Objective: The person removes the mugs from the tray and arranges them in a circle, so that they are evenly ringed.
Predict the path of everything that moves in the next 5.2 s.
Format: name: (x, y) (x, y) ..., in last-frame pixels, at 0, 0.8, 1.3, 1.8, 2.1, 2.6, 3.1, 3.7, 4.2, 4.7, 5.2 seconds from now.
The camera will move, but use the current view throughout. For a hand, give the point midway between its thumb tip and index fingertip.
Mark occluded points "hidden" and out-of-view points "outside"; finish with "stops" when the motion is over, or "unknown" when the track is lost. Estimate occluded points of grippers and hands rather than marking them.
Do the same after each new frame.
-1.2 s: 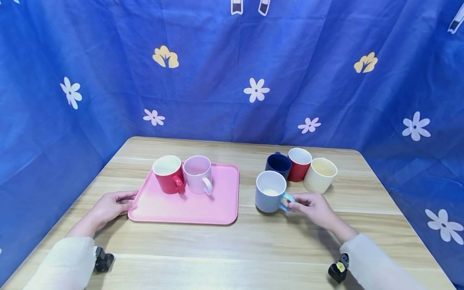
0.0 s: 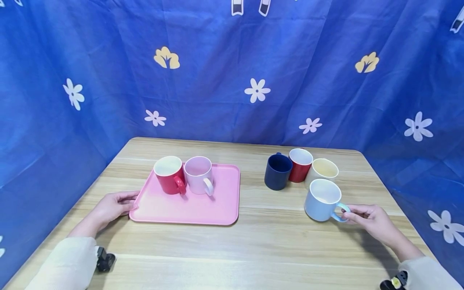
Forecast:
right hand: (333, 213) (338, 212) (339, 213) (339, 210) (346, 198) (346, 173) (307, 167) (262, 176) (236, 184) (214, 185) (196, 187)

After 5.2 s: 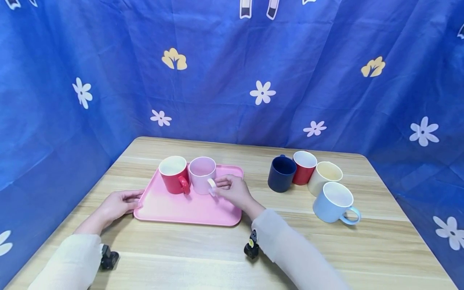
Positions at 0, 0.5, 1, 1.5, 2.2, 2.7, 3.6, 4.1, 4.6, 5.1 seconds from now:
pale pink mug: (203, 176) (203, 175) (207, 173) (218, 175) (247, 187) (266, 196) (296, 206) (304, 208) (308, 208) (310, 207)
right hand: (201, 186) (198, 187) (202, 187) (216, 189) (248, 202) (269, 212) (301, 223) (309, 226) (313, 226) (315, 226)

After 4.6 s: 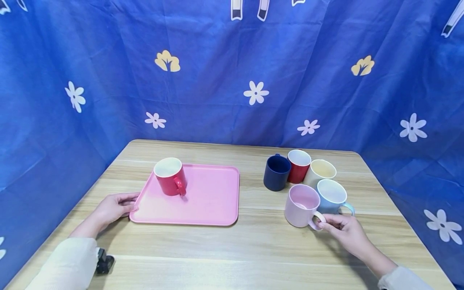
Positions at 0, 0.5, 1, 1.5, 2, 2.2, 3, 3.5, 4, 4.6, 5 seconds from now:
right hand: (308, 224) (310, 223) (310, 224) (319, 208) (307, 189) (292, 185) (233, 184) (205, 187) (180, 185) (166, 186) (164, 188)

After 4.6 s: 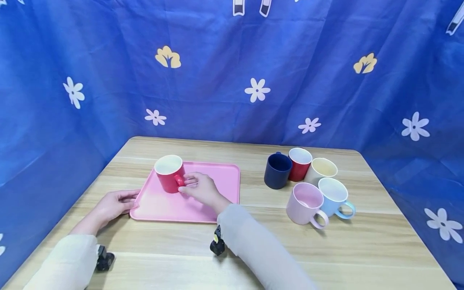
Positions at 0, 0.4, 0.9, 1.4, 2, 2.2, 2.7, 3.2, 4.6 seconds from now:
red mug with white interior: (170, 174) (170, 174) (171, 175) (182, 171) (205, 169) (213, 169) (233, 174) (249, 183) (277, 192)
right hand: (167, 184) (164, 186) (166, 186) (177, 184) (200, 184) (209, 184) (229, 189) (247, 199) (270, 210)

